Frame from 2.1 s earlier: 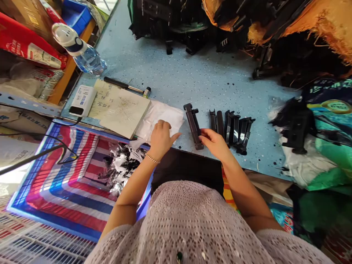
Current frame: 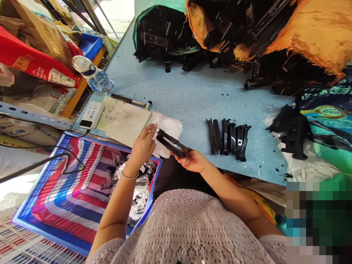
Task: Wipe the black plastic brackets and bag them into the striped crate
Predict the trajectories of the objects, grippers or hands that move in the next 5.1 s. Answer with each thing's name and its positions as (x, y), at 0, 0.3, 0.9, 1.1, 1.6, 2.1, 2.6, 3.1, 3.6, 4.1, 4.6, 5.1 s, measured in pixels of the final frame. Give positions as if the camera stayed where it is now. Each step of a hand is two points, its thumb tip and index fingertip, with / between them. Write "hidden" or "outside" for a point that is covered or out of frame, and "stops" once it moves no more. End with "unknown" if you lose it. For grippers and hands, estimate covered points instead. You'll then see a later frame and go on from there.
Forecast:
black plastic bracket: (172, 144) (171, 136) hidden hidden hidden hidden hidden hidden hidden hidden hidden hidden
black plastic bracket: (214, 136) (214, 136) (214, 136) (203, 126) (206, 119) (187, 120) (180, 124) (178, 143) (172, 150) hidden hidden hidden
black plastic bracket: (229, 137) (229, 137) (229, 137) (229, 137) (229, 137) (229, 137) (229, 137) (229, 137) (229, 137) (217, 137) (193, 129) (185, 121)
small clear plastic bag: (157, 136) (169, 132) hidden hidden hidden hidden hidden hidden hidden hidden hidden hidden
left hand: (153, 142)/(160, 127) (178, 164)/(187, 148) (140, 164)/(139, 163) (152, 166)/(153, 164) (170, 136)/(168, 138) (168, 136)/(165, 132) (157, 135)/(162, 136) (156, 142)/(164, 129) (162, 162)/(169, 150) (137, 166)/(136, 166) (173, 137)/(172, 139) (169, 137)/(169, 140)
right hand: (180, 150)/(175, 151) (176, 152)/(175, 150) (210, 131)/(204, 130) (206, 138)/(207, 129) (201, 134)/(193, 130) (183, 131)/(178, 129) (176, 135)/(174, 134) (179, 153)/(178, 149) (181, 171)/(170, 155) (225, 143)/(226, 139) (193, 136)/(191, 136) (186, 128)/(183, 129)

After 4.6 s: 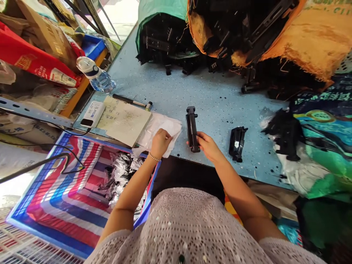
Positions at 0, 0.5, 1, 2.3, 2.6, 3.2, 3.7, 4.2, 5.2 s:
black plastic bracket: (193, 129) (184, 121) (177, 119) (171, 145) (176, 136) (137, 175) hidden hidden hidden
black plastic bracket: (238, 143) (238, 143) (238, 143) (238, 143) (238, 143) (238, 143) (218, 137) (189, 119) (169, 140)
small clear plastic bag: hidden hidden (164, 136) (153, 134) (167, 128) (140, 171) hidden hidden hidden
left hand: (172, 137)/(171, 139) (169, 137)/(169, 139) (164, 135)/(164, 135) (147, 139)/(152, 121) (158, 144)/(168, 129) (134, 179)/(140, 173) (159, 164)/(159, 165) (167, 136)/(166, 139) (169, 153)/(181, 141)
right hand: (192, 135)/(190, 136) (185, 128)/(183, 129) (178, 128)/(176, 131) (178, 150)/(178, 151) (177, 140)/(178, 143) (230, 139)/(222, 130) (224, 140)/(220, 137) (187, 132)/(183, 134) (175, 145)/(177, 150)

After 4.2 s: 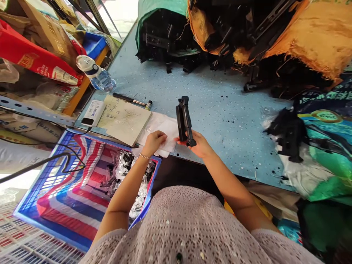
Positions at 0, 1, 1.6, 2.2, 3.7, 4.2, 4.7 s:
black plastic bracket: (185, 121) (168, 140) (132, 175) hidden hidden hidden hidden
orange woven sack of brackets: (235, 26) (235, 26) (235, 26) (235, 26) outside outside outside
small clear plastic bag: (165, 135) (164, 134) (135, 174) hidden hidden hidden hidden
left hand: (166, 136)/(165, 139) (168, 153)/(180, 141) (136, 180)/(140, 176) (162, 162)/(168, 157) outside unknown
right hand: (186, 132)/(182, 134) (174, 145)/(177, 150) (174, 157)/(170, 154) (182, 147)/(180, 145) unknown

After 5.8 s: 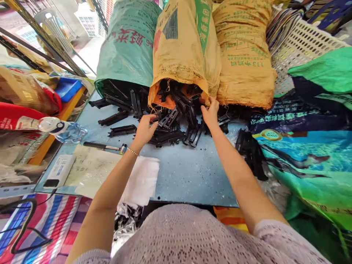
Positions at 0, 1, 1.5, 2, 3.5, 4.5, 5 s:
orange woven sack of brackets: (181, 55) (180, 112) stops
black plastic bracket: (157, 119) (178, 195) (169, 190) (191, 190) stops
black plastic bracket: hidden (192, 133) (192, 133) hidden (197, 184) stops
black plastic bracket: hidden hidden hidden hidden (172, 176) (185, 184) (185, 184)
black plastic bracket: hidden hidden hidden hidden (202, 144) (203, 141) (170, 194)
left hand: (156, 123)/(156, 117) (183, 181)/(179, 179) (175, 174)/(170, 170) (185, 171)/(181, 160) unknown
right hand: (202, 105)/(206, 101) (189, 172)/(190, 178) (175, 191)/(179, 197) unknown

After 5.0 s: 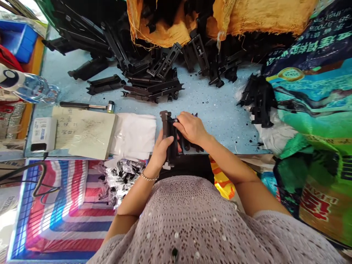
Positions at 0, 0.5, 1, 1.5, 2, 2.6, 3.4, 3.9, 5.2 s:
black plastic bracket: (196, 127) (196, 127) (205, 137) (214, 129) stops
black plastic bracket: hidden hidden hidden (151, 112) (165, 138) (158, 132) (176, 124) (148, 119) (150, 141)
small clear plastic bag: hidden hidden hidden hidden hidden hidden hidden (135, 138) (131, 132)
right hand: (175, 122)/(177, 126) (176, 142)/(176, 142) (193, 114)/(187, 107) (165, 116)/(163, 110) (168, 118)/(169, 116) (182, 135)/(183, 135) (182, 132)/(178, 127) (149, 126)/(149, 130) (160, 146)/(158, 155)

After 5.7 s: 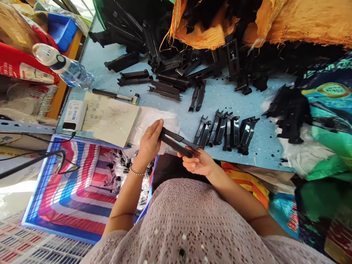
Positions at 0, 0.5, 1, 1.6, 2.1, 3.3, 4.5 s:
black plastic bracket: (218, 128) (218, 128) (218, 128) (218, 128) (218, 128) (218, 128) (201, 131)
black plastic bracket: (203, 132) (203, 132) (203, 132) (203, 132) (200, 125) (186, 142) hidden
black plastic bracket: (179, 143) (178, 131) (131, 168) hidden hidden hidden hidden
small clear plastic bag: (164, 129) (174, 122) (136, 160) hidden hidden hidden hidden
small clear plastic bag: hidden hidden hidden hidden (161, 123) (168, 117) hidden
left hand: (155, 137)/(162, 121) (164, 144)/(175, 130) (129, 179)/(135, 167) (148, 174)/(146, 177) (164, 126)/(165, 129) (165, 135)/(172, 119) (153, 164)/(153, 164)
right hand: (185, 149)/(180, 157) (180, 137)/(179, 141) (169, 142)/(161, 135) (177, 121)/(174, 118) (203, 131)/(205, 123) (188, 146)/(183, 145) (206, 135)/(205, 133)

